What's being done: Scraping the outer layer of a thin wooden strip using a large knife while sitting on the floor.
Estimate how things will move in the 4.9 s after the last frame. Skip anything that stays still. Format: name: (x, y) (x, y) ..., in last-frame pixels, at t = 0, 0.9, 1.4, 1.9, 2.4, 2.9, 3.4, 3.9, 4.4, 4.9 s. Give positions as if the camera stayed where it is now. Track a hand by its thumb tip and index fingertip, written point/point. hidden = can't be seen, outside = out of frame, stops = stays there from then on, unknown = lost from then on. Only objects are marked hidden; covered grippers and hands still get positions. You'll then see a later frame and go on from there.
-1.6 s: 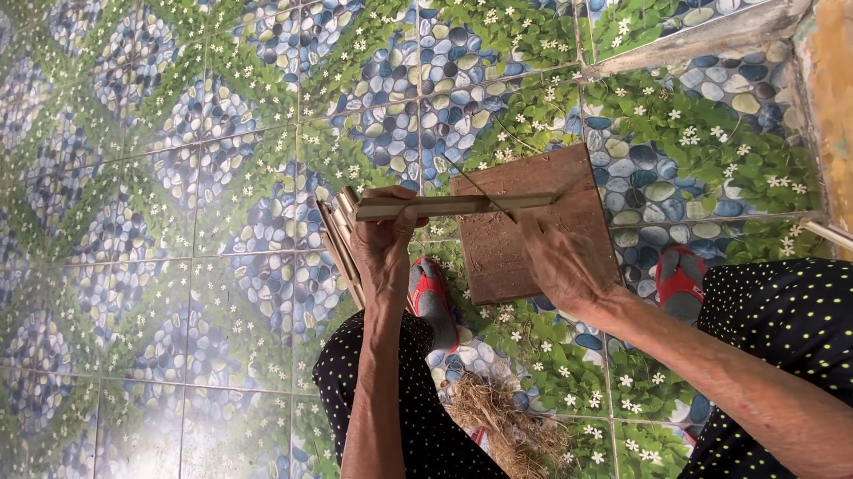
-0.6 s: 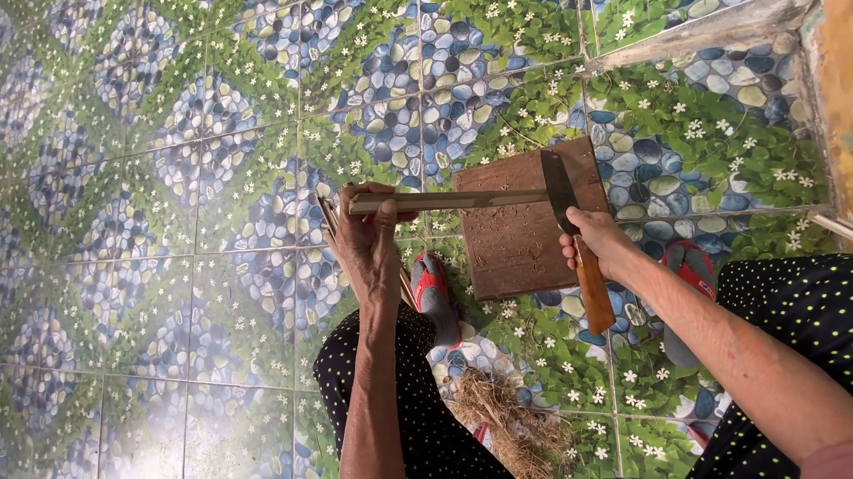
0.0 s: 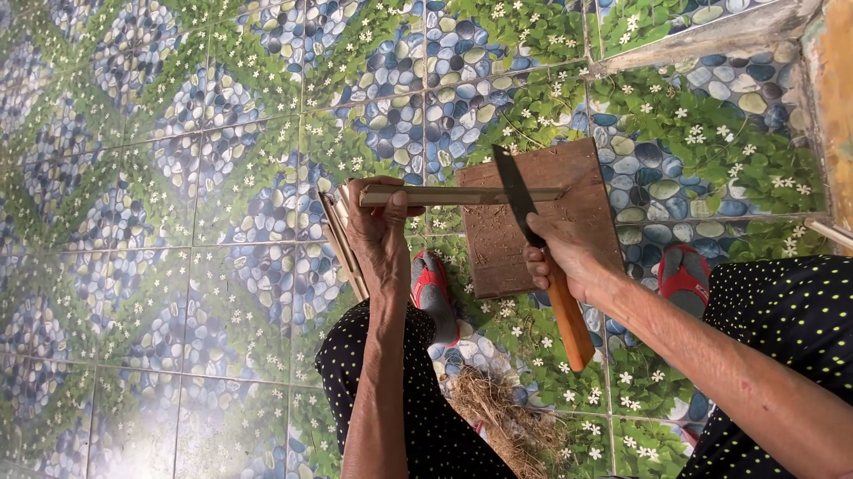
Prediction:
thin bamboo strip: (461, 196) (556, 201) (564, 158) (516, 192) (486, 195) (487, 195) (485, 197) (485, 197) (485, 198) (511, 204)
large knife with orange wooden handle: (541, 250) (576, 219) (586, 192) (544, 223) (558, 239) (542, 241) (549, 244) (545, 245) (568, 230) (547, 234)
left hand: (395, 190)/(388, 183) (576, 269)/(591, 270) (543, 241)/(536, 202) (472, 226)/(451, 186) (416, 204)/(408, 193) (416, 206)/(410, 196) (417, 206)/(414, 195) (425, 205)/(425, 195) (429, 205)/(428, 193) (472, 212)/(476, 211)
right hand: (526, 218)/(529, 234) (547, 180)/(544, 198) (548, 173)/(560, 191) (534, 187)/(529, 201) (538, 209)/(536, 220) (521, 212)/(521, 222) (526, 214)/(528, 225) (529, 215)/(534, 231) (552, 219)/(552, 235) (560, 245)/(550, 223)

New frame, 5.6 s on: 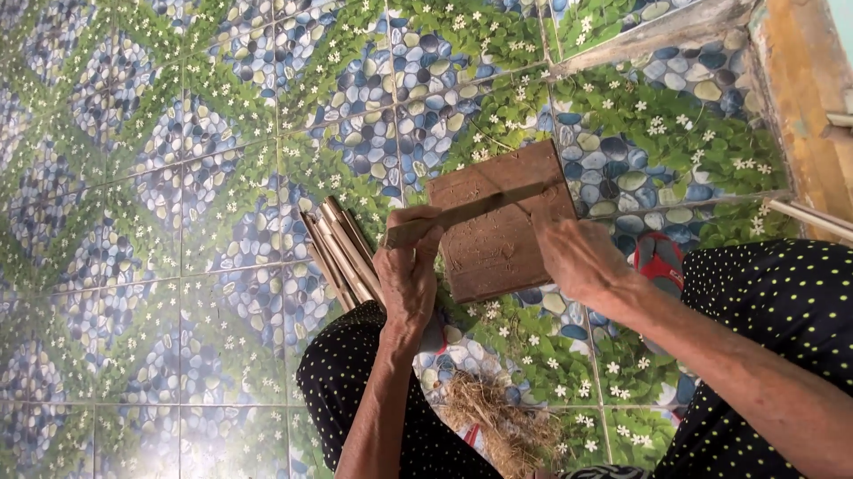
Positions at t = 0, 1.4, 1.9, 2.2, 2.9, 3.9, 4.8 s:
thin bamboo strip: (468, 212) (447, 219) (443, 220) (441, 224) (439, 228) (435, 223) (438, 221)
large knife with orange wooden handle: (540, 224) (571, 243) (560, 249) (556, 251) (552, 258) (532, 261) (517, 266)
left hand: (435, 229)/(440, 232) (424, 226)/(425, 224) (427, 229)/(425, 228) (431, 238)/(427, 238) (429, 238)/(421, 240) (427, 232)/(418, 234) (428, 231)/(421, 231)
right hand: (544, 248)/(536, 235) (559, 208)/(556, 234) (540, 218)/(545, 241) (532, 222)/(539, 245) (531, 228)/(535, 246) (514, 234)/(516, 254) (497, 239)/(504, 261)

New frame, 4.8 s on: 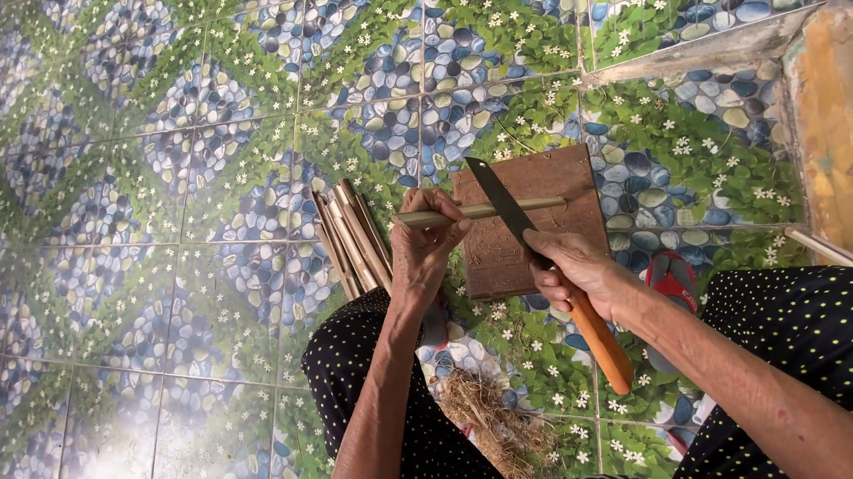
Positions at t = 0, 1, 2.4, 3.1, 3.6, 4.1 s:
thin bamboo strip: (480, 210) (480, 210) (482, 211) (465, 201) stops
large knife with orange wooden handle: (546, 266) (540, 240) (559, 231) (595, 243) (591, 254) (544, 262)
left hand: (469, 220)/(460, 219) (474, 208)/(461, 207) (480, 207)/(466, 205) (424, 197)/(412, 191) (411, 196)/(399, 197) (417, 195)/(398, 196)
right hand: (530, 236)/(533, 260) (547, 258)/(542, 245) (560, 250)/(566, 262) (588, 226)/(591, 226) (583, 229)/(586, 233) (532, 233)/(529, 249)

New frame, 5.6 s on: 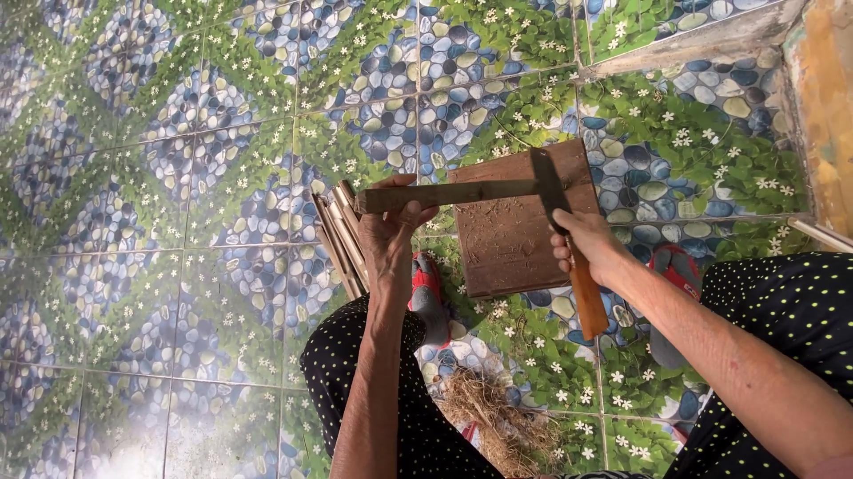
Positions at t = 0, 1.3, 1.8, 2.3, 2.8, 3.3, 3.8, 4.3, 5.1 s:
large knife with orange wooden handle: (566, 239) (526, 256) (521, 253) (546, 224) (581, 220) (528, 232) (565, 237) (526, 247) (527, 239)
left hand: (418, 198)/(409, 182) (403, 186)/(386, 192) (403, 185)/(390, 194) (401, 188)/(389, 196) (408, 190)/(400, 200) (411, 192)/(406, 199) stops
right hand: (553, 214)/(553, 227) (512, 227)/(512, 244) (509, 226)/(509, 241) (553, 241)/(551, 230) (576, 237)/(574, 231) (538, 236)/(536, 230) (553, 208)/(548, 228) (511, 217)/(518, 237) (514, 208)/(518, 234)

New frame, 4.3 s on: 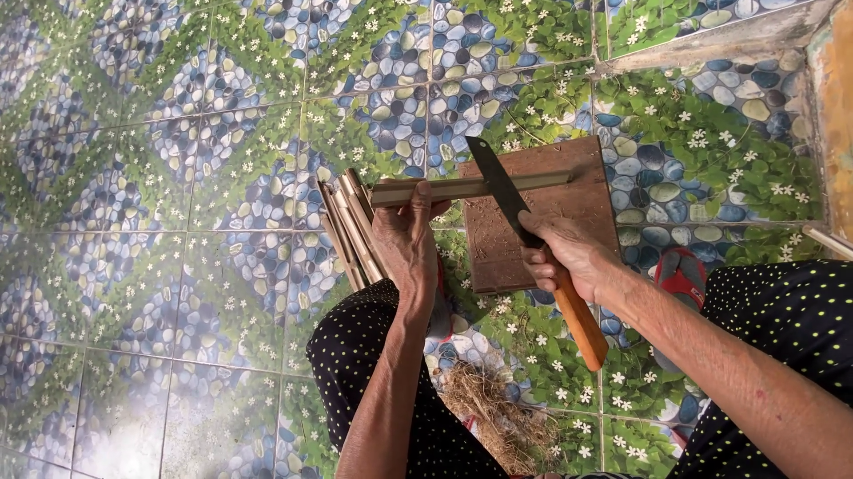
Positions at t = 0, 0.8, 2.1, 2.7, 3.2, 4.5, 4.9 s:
thin bamboo strip: (468, 188) (473, 190) (529, 208) (553, 199) (469, 204) (463, 199) (471, 196)
large knife with orange wooden handle: (536, 247) (537, 240) (561, 203) (593, 197) (594, 217) (577, 242) (571, 243)
left hand: (420, 187)/(419, 192) (421, 188)/(417, 191) (475, 194)/(478, 189) (558, 261)/(557, 229) (458, 195)/(461, 190) (424, 190)/(414, 185) (436, 198)/(433, 188)
right hand: (522, 216)/(528, 238) (525, 208)/(528, 234) (525, 199)/(542, 207) (571, 153)/(578, 169) (592, 191)/(589, 191) (566, 216)/(562, 230) (558, 215)/(555, 230)

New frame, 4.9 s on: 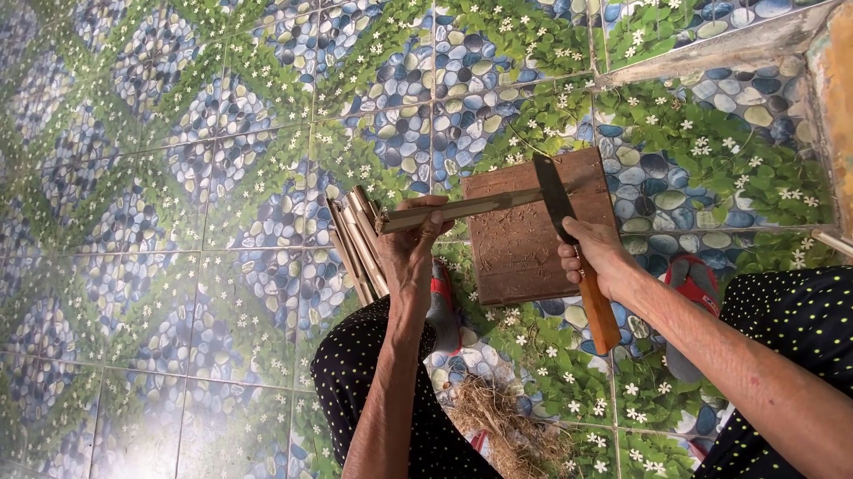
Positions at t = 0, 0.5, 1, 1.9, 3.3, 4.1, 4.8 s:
thin bamboo strip: (472, 206) (483, 208) (489, 211) (466, 204) (469, 203) (467, 206) (476, 204)
large knife with orange wooden handle: (574, 250) (557, 249) (577, 246) (574, 253) (558, 256) (565, 254) (549, 255)
left hand: (438, 209)/(435, 199) (453, 214)/(456, 205) (459, 222)/(466, 217) (426, 202)/(428, 195) (433, 201)/(424, 204) (435, 201)/(426, 204) (445, 200)/(437, 203)
right hand: (560, 223)/(558, 238) (544, 222)/(546, 240) (562, 217)/(562, 236) (557, 226)/(562, 242) (544, 227)/(548, 247) (541, 227)/(548, 244) (533, 225)/(537, 247)

